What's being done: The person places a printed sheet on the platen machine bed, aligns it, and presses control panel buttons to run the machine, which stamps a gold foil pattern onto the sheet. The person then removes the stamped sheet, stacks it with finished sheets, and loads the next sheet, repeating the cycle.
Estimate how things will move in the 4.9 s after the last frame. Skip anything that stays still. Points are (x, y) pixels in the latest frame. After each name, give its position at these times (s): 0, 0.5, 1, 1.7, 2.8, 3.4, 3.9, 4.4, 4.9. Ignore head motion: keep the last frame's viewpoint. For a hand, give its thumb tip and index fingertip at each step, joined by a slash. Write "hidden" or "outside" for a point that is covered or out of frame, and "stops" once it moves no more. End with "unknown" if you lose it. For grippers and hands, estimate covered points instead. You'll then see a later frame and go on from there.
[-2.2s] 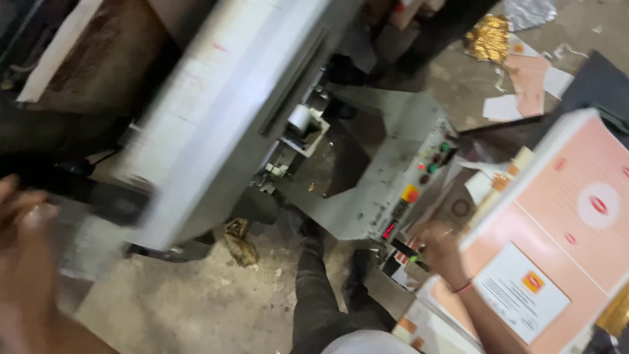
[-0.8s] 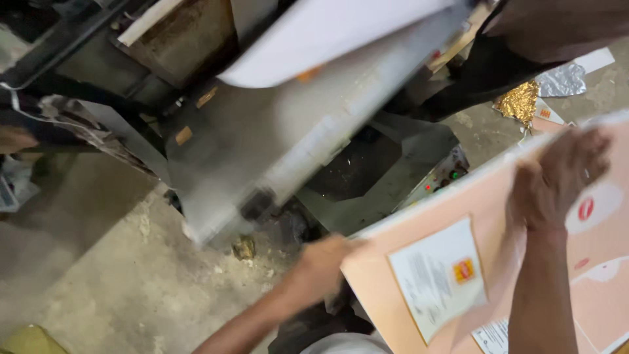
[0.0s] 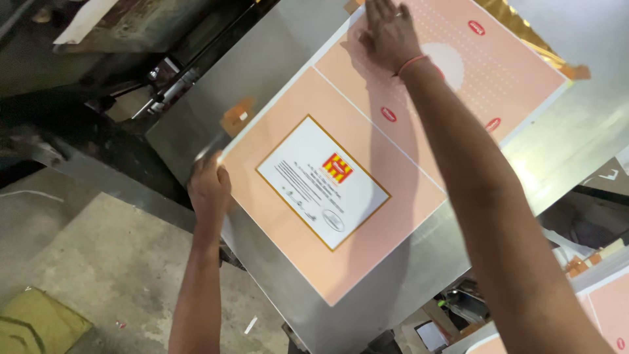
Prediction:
peach printed sheet: (378, 128) (287, 29) (287, 29) (287, 29) hidden hidden hidden hidden hidden
peach printed sheet: (598, 320) (598, 320) (562, 303) (580, 309) (361, 115) hidden hidden hidden hidden
peach printed sheet: hidden hidden hidden hidden (516, 341) (516, 341) outside outside (560, 215)
left hand: (220, 163)/(219, 147) (146, 123)/(144, 101) (419, 328)/(429, 297) outside (195, 138)/(191, 123) (196, 237)/(190, 205) (430, 323)/(434, 287) (472, 347)/(506, 342) (322, 211)/(335, 193)

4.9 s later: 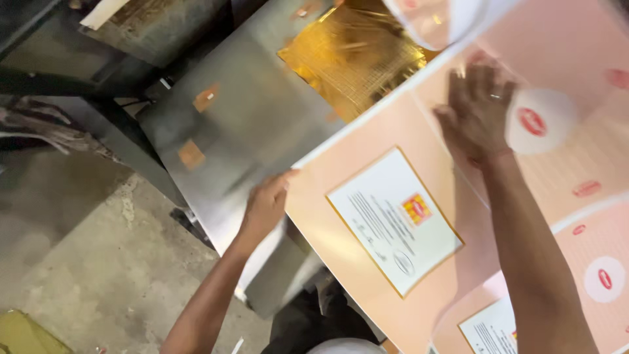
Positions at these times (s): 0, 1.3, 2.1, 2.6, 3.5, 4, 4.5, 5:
peach printed sheet: (575, 300) (575, 300) (573, 334) (512, 220) (313, 107) (282, 99) (234, 86) (151, 64)
peach printed sheet: hidden hidden hidden (523, 317) (523, 317) (523, 317) (558, 318) (576, 339)
left hand: (284, 189)/(295, 173) (264, 221)/(275, 208) (421, 310)/(439, 300) (307, 224)/(324, 206) (180, 135)/(175, 119) (131, 210)/(136, 188) (412, 319)/(412, 282) (447, 333)/(474, 326)
right hand: (438, 111)/(458, 76) outside/(456, 336) (484, 326)/(508, 317) (493, 136)/(536, 95) (374, 79)/(380, 69) (438, 296)/(435, 285) outside (523, 314)/(555, 306)

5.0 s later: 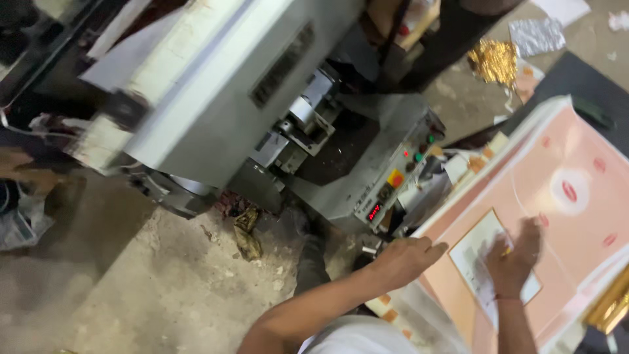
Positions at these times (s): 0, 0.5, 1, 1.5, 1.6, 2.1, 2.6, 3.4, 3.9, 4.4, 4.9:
peach printed sheet: (533, 228) (389, 124) (293, 110) (222, 64) hidden hidden hidden hidden hidden hidden hidden
peach printed sheet: hidden (538, 227) (538, 227) (538, 227) (538, 227) (534, 235) (534, 236) (345, 118) (287, 115) hidden hidden
peach printed sheet: hidden hidden hidden hidden hidden hidden hidden (491, 196) (491, 196) (491, 196) (531, 234)
left hand: (419, 257)/(440, 243) (255, 156)/(259, 145) (196, 158)/(194, 147) (119, 127)/(123, 119) (96, 134)/(103, 125) (390, 260)/(389, 230) (410, 268)/(428, 249) (238, 158)/(240, 149) (183, 153)/(179, 142) (90, 141)/(101, 134) (395, 274)/(392, 240)
right hand: (498, 233)/(525, 217) (360, 74)/(372, 41) (273, 70)/(272, 48) (424, 147)/(426, 150) (408, 198)/(407, 198) (532, 303)/(552, 296) (471, 266)/(477, 251) (322, 82)/(329, 64) (304, 71)/(303, 61) (399, 227)/(402, 214) (489, 348)/(501, 331)

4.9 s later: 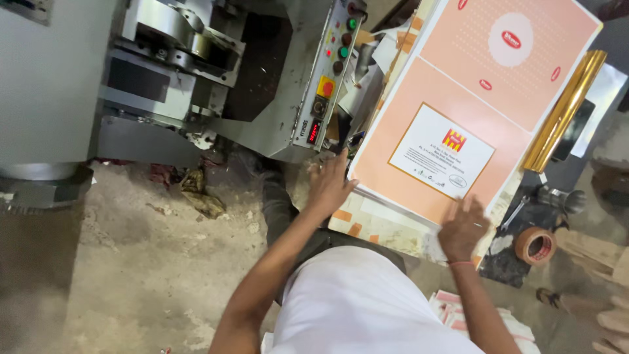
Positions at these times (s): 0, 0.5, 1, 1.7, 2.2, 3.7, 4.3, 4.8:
peach printed sheet: (475, 96) (477, 95) outside (159, 31) hidden outside hidden hidden
peach printed sheet: hidden hidden (487, 94) (487, 94) (487, 94) (368, 33) (181, 33) outside
left hand: (354, 182)/(341, 149) (372, 168)/(392, 140) (154, 123)/(152, 97) (57, 137)/(45, 124) outside (188, 141)/(191, 115) (79, 140)/(71, 124) outside
right hand: (449, 213)/(458, 195) (449, 127)/(447, 115) outside outside (311, 65)/(323, 66) outside outside (330, 27)/(338, 30)

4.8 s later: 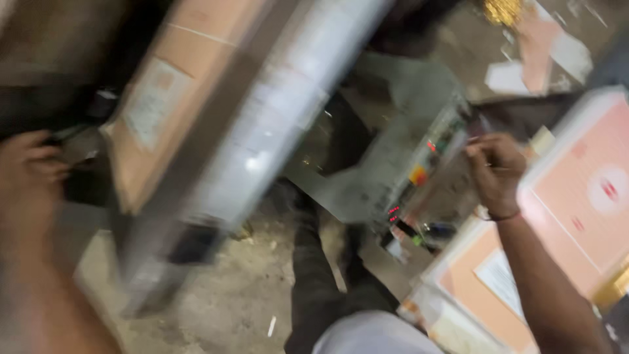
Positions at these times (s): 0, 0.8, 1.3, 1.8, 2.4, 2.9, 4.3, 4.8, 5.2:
peach printed sheet: (560, 231) (551, 221) (563, 220) (415, 106) (285, 94) hidden outside hidden hidden
peach printed sheet: hidden hidden hidden (565, 220) (565, 220) (565, 220) (532, 181) (329, 108) (275, 82)
left hand: (62, 148)/(62, 135) (415, 250)/(412, 222) (459, 284)/(482, 270) (248, 167)/(254, 151) (150, 157)/(139, 144) (41, 206)/(46, 190) (332, 229)/(344, 208) (194, 164)/(190, 150) (137, 144)/(126, 134)
right hand: (467, 146)/(473, 151) (450, 254)/(474, 234) (572, 178)/(615, 158) (357, 45)/outside (303, 55)/(301, 34) (435, 218)/(437, 215) (525, 85)/(571, 35) (279, 36)/(279, 4) (312, 22)/(316, 9)

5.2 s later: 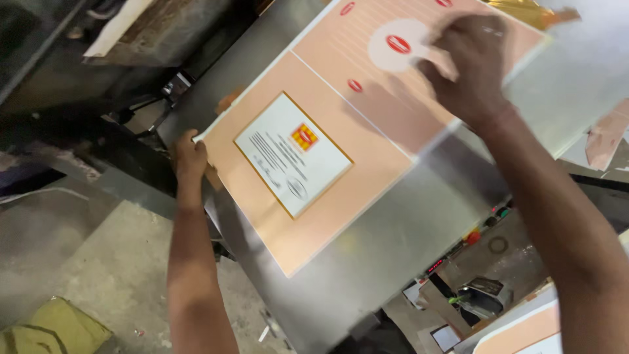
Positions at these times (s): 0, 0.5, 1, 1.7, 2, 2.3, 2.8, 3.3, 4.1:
peach printed sheet: (352, 106) hidden hidden (341, 34) (341, 34) hidden hidden hidden hidden
peach printed sheet: (536, 339) (536, 339) (623, 341) outside (578, 203) (467, 162) (358, 99) hidden hidden
peach printed sheet: hidden hidden hidden (625, 319) (625, 319) (625, 319) (625, 319) (625, 319) (594, 308)
left hand: (203, 137)/(194, 124) (157, 239)/(163, 221) (447, 315)/(452, 283) (444, 340)/(480, 327) (327, 203)/(335, 183) (295, 176)/(297, 160) (234, 139)/(225, 119) (139, 186)/(139, 153) (449, 308)/(461, 286)
right hand: (427, 66)/(437, 55) (502, 312)/(507, 312) outside outside (534, 107)/(575, 55) (423, 85)/(437, 55) (358, 44)/(360, 22) outside (467, 339)/(469, 336)

